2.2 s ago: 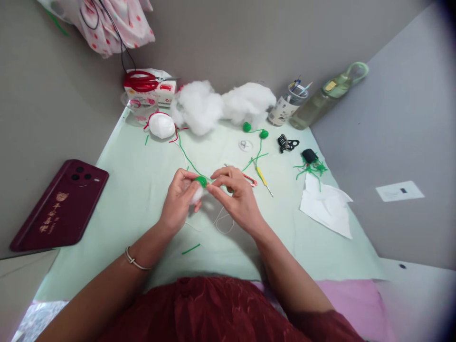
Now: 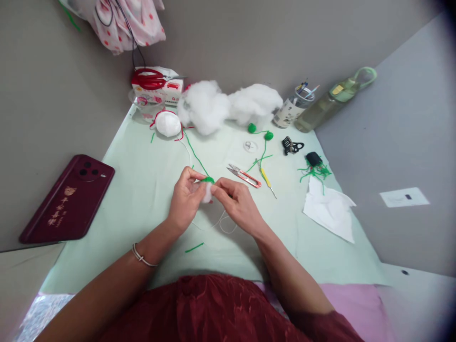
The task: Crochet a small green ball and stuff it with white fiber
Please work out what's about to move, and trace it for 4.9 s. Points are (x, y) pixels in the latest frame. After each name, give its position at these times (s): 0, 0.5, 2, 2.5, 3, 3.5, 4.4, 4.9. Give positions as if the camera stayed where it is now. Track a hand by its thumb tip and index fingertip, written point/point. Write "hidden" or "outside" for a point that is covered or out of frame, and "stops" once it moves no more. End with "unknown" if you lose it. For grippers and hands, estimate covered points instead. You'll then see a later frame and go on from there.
green crochet piece with white fiber stuffing: (207, 188) (212, 187) (212, 207) (212, 208) (189, 182) (205, 195) (209, 208) (211, 202)
red thread snips: (245, 177) (245, 177) (245, 177) (245, 177) (245, 177) (244, 171) (229, 195) (224, 190)
left hand: (214, 183)/(202, 181) (215, 182)/(207, 180) (226, 197)/(214, 197) (226, 199)/(214, 198) (196, 166)/(184, 173) (215, 180)/(204, 187) (224, 194)/(214, 199) (220, 186)/(209, 189)
right hand: (211, 189)/(216, 201) (214, 186)/(219, 196) (223, 196)/(215, 198) (224, 196)/(218, 199) (228, 188)/(225, 192) (246, 175)/(242, 172) (229, 200)/(231, 205) (216, 195)/(232, 206)

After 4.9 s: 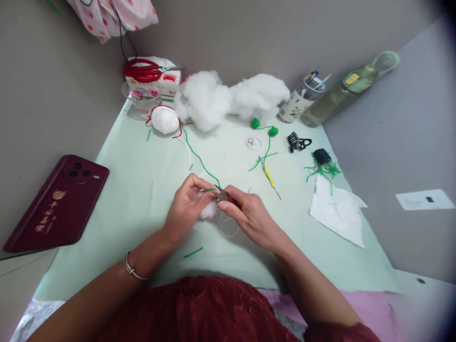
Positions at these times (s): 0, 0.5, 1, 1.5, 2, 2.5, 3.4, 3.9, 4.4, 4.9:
green crochet piece with white fiber stuffing: (209, 207) (210, 208) (210, 207) (210, 207) (208, 206) (209, 206) (210, 209) (212, 210) (210, 209) (213, 220)
red thread snips: (224, 195) (226, 197) (225, 197) (229, 192) (223, 195) (222, 194) (223, 196) (229, 189) (249, 175) (255, 181)
left hand: (219, 190)/(207, 192) (220, 191)/(207, 193) (222, 192)/(207, 192) (222, 191)/(207, 193) (219, 189)/(206, 191) (217, 189)/(206, 191) (221, 192)/(209, 193) (223, 192)/(210, 194) (222, 191)/(207, 194) (233, 207)/(212, 202)
right hand: (215, 200)/(232, 210) (214, 201)/(233, 213) (216, 201)/(233, 217) (226, 189)/(226, 213) (215, 199)/(230, 213) (216, 199)/(229, 214) (219, 199)/(229, 218) (227, 189)/(232, 207) (242, 178)/(241, 171) (218, 197)/(223, 203)

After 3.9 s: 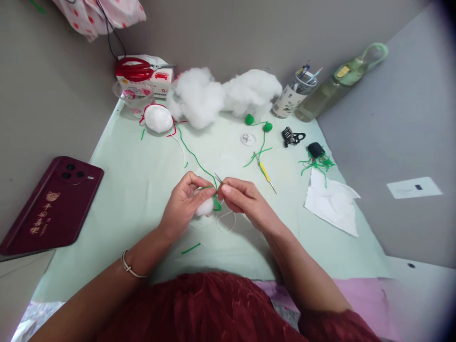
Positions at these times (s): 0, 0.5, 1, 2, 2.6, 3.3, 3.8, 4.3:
green crochet piece with white fiber stuffing: (207, 205) (205, 204) (208, 215) (200, 196) (210, 193) (210, 192) (203, 193) (208, 190)
red thread snips: (222, 183) (243, 170) (247, 175) stops
left hand: (217, 187)/(204, 191) (216, 186)/(202, 190) (227, 201)/(207, 198) (206, 176)/(196, 183) (212, 188)/(204, 183) (214, 188)/(205, 183) (207, 183)/(198, 185) (217, 188)/(204, 184)
right hand: (220, 184)/(226, 202) (236, 173)/(235, 167) (211, 192)/(218, 198) (205, 192)/(211, 196) (214, 190)/(221, 201) (214, 191)/(220, 201) (209, 194)/(212, 201) (212, 185)/(216, 196)

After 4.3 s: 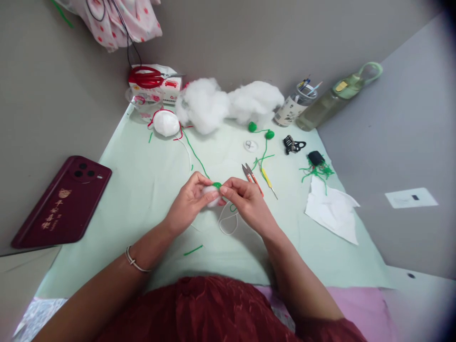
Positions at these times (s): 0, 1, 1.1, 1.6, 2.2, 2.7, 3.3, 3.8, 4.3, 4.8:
left hand: (222, 191)/(209, 187) (220, 189)/(210, 188) (220, 191)/(207, 189) (211, 187)/(204, 187) (219, 190)/(206, 188) (211, 184)/(200, 185) (213, 185)/(204, 187) (216, 188)/(204, 187) stops

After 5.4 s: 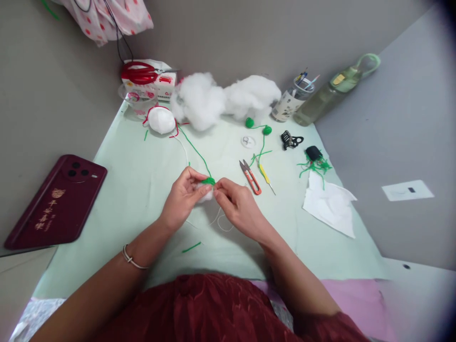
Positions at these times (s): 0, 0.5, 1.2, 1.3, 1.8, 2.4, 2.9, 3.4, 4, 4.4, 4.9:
green crochet piece with white fiber stuffing: (208, 188) (203, 188) (206, 187) (208, 186) (204, 183) (204, 185) (194, 179) (193, 182) (191, 181) (198, 186) (209, 184)
yellow-handled crochet hook: (265, 175) (265, 175) (265, 175) (265, 175) (265, 175) (265, 175) (265, 175) (266, 171) (300, 164) (216, 183) (226, 177)
left hand: (213, 186)/(204, 182) (205, 180)/(196, 181) (203, 172)/(205, 180) (207, 176)/(206, 179) (210, 182)/(197, 176) (210, 182)/(199, 179) (200, 175)/(189, 174) (203, 180)/(194, 177) (200, 179)/(192, 176) (208, 185)/(202, 180) (211, 183)/(214, 177)
right hand: (213, 193)/(215, 202) (210, 191)/(216, 199) (212, 185)/(213, 198) (213, 182)/(215, 196) (208, 187)/(216, 201) (210, 191)/(216, 202) (236, 174)/(229, 175) (272, 177)/(265, 175) (296, 173)/(289, 168) (203, 185)/(212, 188) (209, 181)/(222, 187)

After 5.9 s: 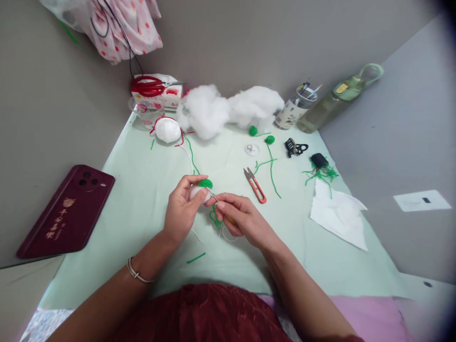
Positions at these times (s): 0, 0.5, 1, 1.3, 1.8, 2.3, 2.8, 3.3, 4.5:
green crochet piece with white fiber stuffing: (202, 190) (203, 191) (205, 193) (207, 193) (204, 189) (209, 196) (214, 193) (219, 190) (213, 193)
yellow-handled crochet hook: (225, 213) (227, 214) (228, 212) (214, 205) (241, 202) (225, 199) (230, 197) (232, 191) (230, 196)
left hand: (208, 189)/(206, 180) (208, 189)/(206, 181) (211, 191)/(210, 184) (210, 192)/(213, 188) (205, 183)/(205, 180) (213, 192)/(213, 189) (212, 185)/(220, 183) (217, 190)/(212, 191) (217, 190)/(214, 182)
right hand: (215, 204)/(207, 207) (217, 200)/(206, 211) (217, 198)/(212, 209) (211, 209)/(211, 218) (224, 197)/(217, 206) (213, 198)/(213, 189) (219, 194)/(218, 190) (222, 189)/(223, 185) (216, 193)/(223, 196)

